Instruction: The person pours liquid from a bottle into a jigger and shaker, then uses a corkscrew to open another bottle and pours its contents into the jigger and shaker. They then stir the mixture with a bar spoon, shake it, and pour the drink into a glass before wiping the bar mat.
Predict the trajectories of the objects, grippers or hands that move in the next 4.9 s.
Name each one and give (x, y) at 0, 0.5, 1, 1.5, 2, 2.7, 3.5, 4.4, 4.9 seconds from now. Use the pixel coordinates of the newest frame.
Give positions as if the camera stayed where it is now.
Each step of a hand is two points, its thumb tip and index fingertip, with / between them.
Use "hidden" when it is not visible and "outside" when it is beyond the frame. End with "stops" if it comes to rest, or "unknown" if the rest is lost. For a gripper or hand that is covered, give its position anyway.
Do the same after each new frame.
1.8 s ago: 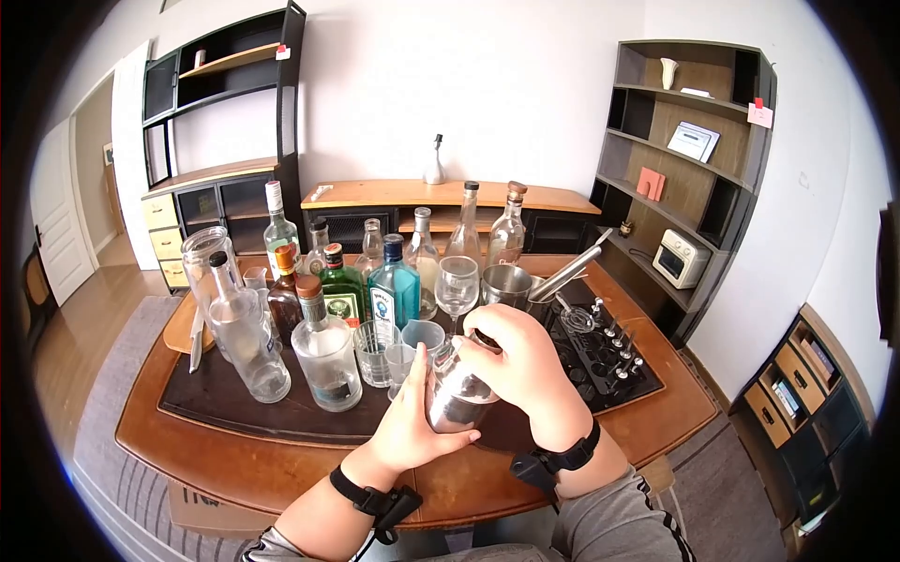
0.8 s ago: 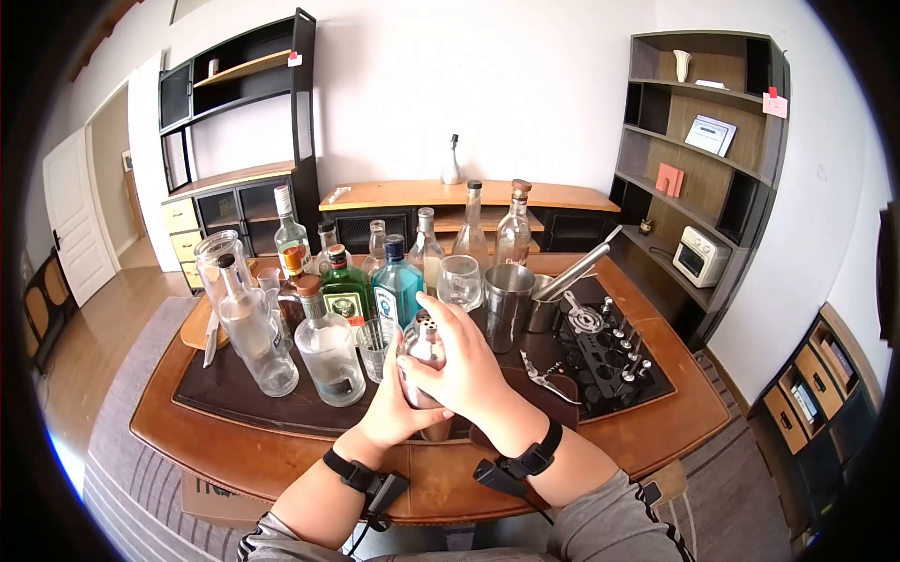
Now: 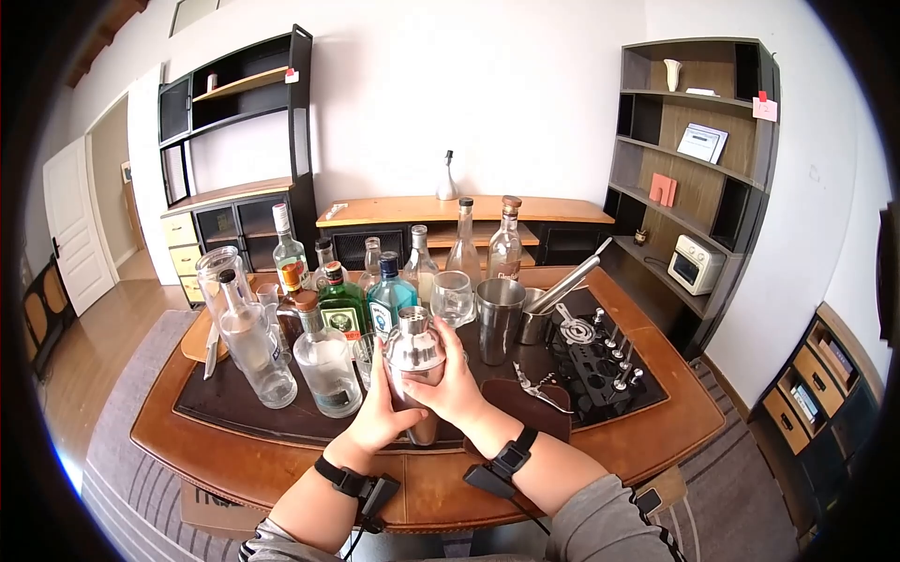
steel cocktail shaker tin: (416, 388) (529, 330) (539, 325) (537, 329) (551, 326) (592, 322) (582, 326) stops
steel shaker strainer lid: (413, 339) (581, 248) (584, 243) (563, 246) (573, 245) (622, 243) (603, 248) (607, 244) (610, 244)
right hand: (402, 387)/(435, 318) (557, 301)/(621, 242) (561, 283)/(618, 232) (540, 285)/(594, 233) (557, 278)/(601, 234) (600, 269)/(650, 234) (583, 275)/(627, 237) (589, 277)/(626, 236) (596, 275)/(636, 236)

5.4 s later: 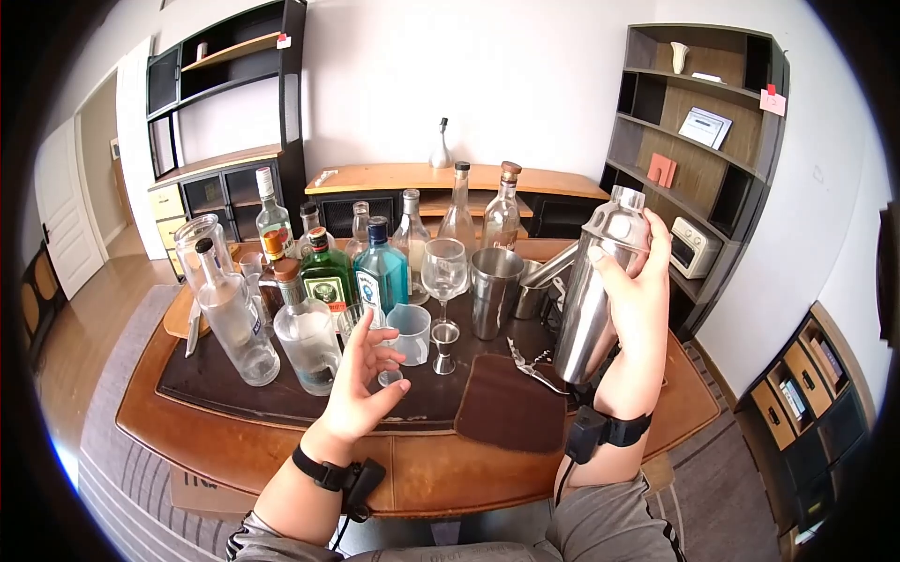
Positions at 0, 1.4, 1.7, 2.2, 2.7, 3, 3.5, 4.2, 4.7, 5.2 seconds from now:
steel cocktail shaker tin: (591, 312) (600, 309) (607, 303) (625, 294) (621, 294) (618, 295) (603, 303) (593, 310) (550, 310) (514, 309)
steel shaker strainer lid: (620, 222) (636, 224) (649, 217) (695, 224) (690, 220) (678, 218) (641, 217) (637, 216) (573, 223) (537, 221)
right hand: (600, 254)/(646, 213) (618, 252)/(662, 217) (632, 244)/(678, 213) (658, 243)/(717, 224) (655, 242)/(712, 220) (650, 245)/(706, 218) (622, 250)/(668, 210) (617, 250)/(659, 212) (560, 247)/(600, 209) (504, 257)/(554, 213)

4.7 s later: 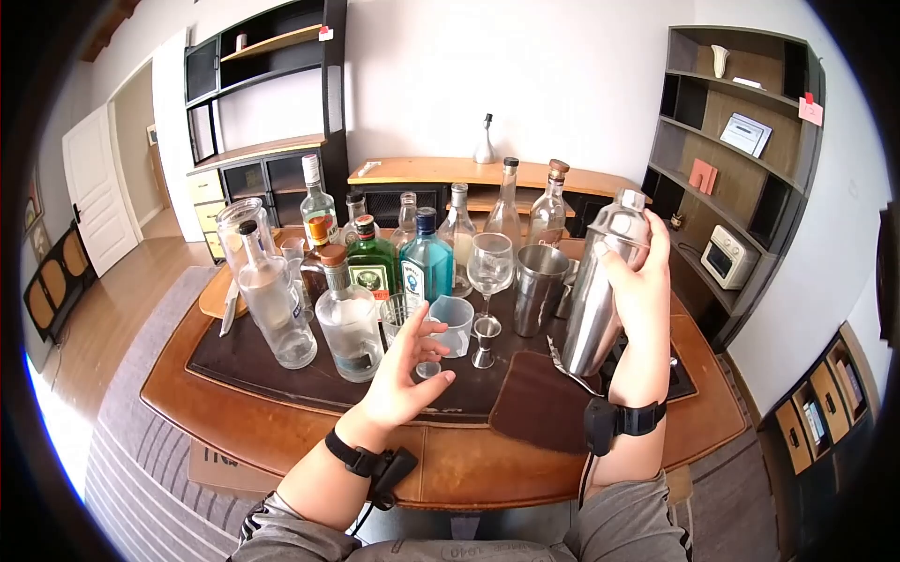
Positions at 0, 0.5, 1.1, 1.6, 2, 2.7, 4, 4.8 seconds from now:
steel cocktail shaker tin: (595, 309) (560, 306) (561, 320) (592, 309) (603, 309) (646, 303) (620, 303) (466, 374)
steel shaker strainer lid: (622, 223) (588, 220) (581, 226) (618, 223) (637, 219) (693, 223) (662, 215) (498, 308)
right hand: (609, 247)/(647, 212) (554, 254)/(604, 212) (557, 261)/(602, 212) (595, 250)/(645, 211) (618, 250)/(661, 213) (671, 246)/(709, 219) (633, 247)/(677, 214) (476, 340)/(490, 269)

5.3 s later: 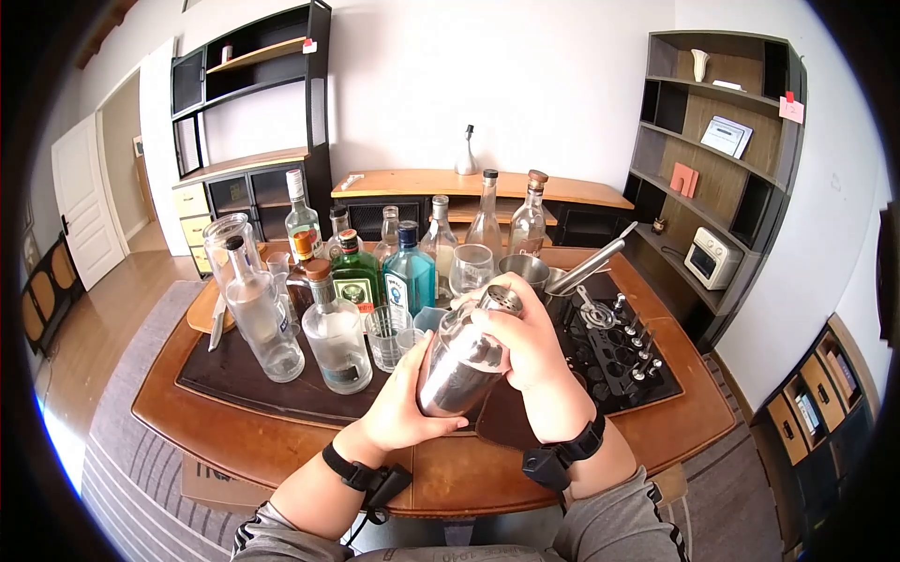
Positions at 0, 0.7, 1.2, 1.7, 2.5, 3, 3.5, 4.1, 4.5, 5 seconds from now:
steel cocktail shaker tin: (453, 379) (461, 384) (459, 384) (449, 366) (440, 351) (441, 352) (443, 354) (476, 394) stops
steel shaker strainer lid: (485, 320) (488, 323) (490, 322) (556, 315) (493, 387) (482, 395) stops
metal spring coil: hidden hidden hidden (447, 371) hidden hidden hidden (507, 387) (500, 371) (506, 365)
left hand: (462, 427)/(427, 334) (470, 432)/(440, 335) (465, 431)/(432, 339) (462, 424)/(423, 323) (456, 408)/(405, 317) (457, 408)/(407, 318) (459, 414)/(415, 319) (471, 452)/(460, 350) stops
right hand: (476, 313)/(480, 299) (490, 297)/(488, 292) (504, 289)/(494, 285) (546, 293)/(558, 278) (499, 379)/(493, 364) (488, 388)/(479, 370) (530, 333)/(536, 321) (518, 372)/(513, 350) (527, 370)/(513, 347) (528, 353)/(526, 338)

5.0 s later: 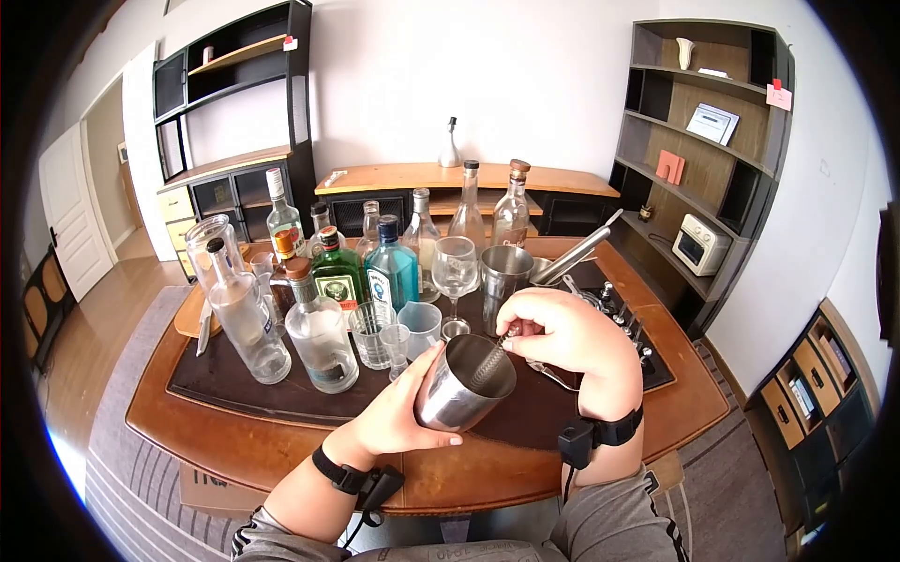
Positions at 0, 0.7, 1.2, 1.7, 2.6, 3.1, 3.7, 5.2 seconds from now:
steel cocktail shaker tin: (461, 385) (460, 378) (461, 380) (461, 380) (291, 307) (232, 304) (238, 307) (416, 336)
metal spring coil: (491, 360) (564, 242) (545, 272) (528, 276) hidden hidden hidden hidden
cut-glass tumbler: (373, 337) (373, 337) (373, 337) (373, 337) (373, 337) (373, 337) (367, 337) (493, 367)
left hand: (457, 444)/(439, 344) (458, 436)/(434, 340) (459, 437)/(435, 339) (459, 438)/(436, 341) (333, 364)/(251, 282) (278, 345)/(198, 293) (283, 351)/(203, 294) (392, 368)/(430, 311)
right hand: (513, 346)/(510, 331) (627, 237)/(631, 228) (569, 265)/(571, 259) (551, 279)/(552, 258) (461, 289)/(462, 268) (355, 343)/(378, 308) (358, 338)/(380, 304) (465, 401)/(504, 331)

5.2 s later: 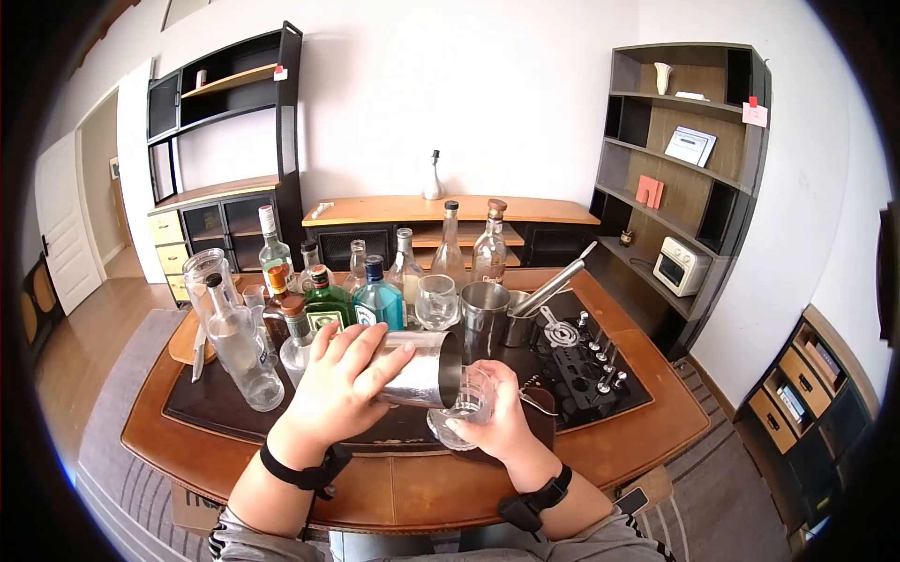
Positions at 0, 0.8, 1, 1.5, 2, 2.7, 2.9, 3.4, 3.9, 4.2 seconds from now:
steel cocktail shaker tin: (401, 368) (414, 362) (412, 359) (429, 357) (430, 355) (328, 285) (277, 307) (122, 347) (114, 338) (123, 330)
cut-glass tumbler: (471, 395) (455, 415) (454, 415) (457, 416) (458, 417) (449, 416) (449, 415) (400, 426) (347, 402) (353, 408)
left hand: (380, 396)/(413, 347) (399, 372)/(459, 370) (402, 370)/(468, 380) (411, 366)/(472, 401) (414, 366)/(473, 395) (369, 342)/(290, 238) (301, 367)/(248, 264) (111, 402)/(124, 321) (98, 380)/(109, 321) (106, 376)/(117, 319)
right hand: (447, 425)/(481, 363) (438, 430)/(473, 360) (437, 431)/(475, 358) (437, 433)/(488, 353) (439, 435)/(489, 353) (438, 436)/(491, 357) (436, 436)/(486, 357) (394, 450)/(413, 368) (344, 416)/(356, 344) (348, 424)/(368, 353)

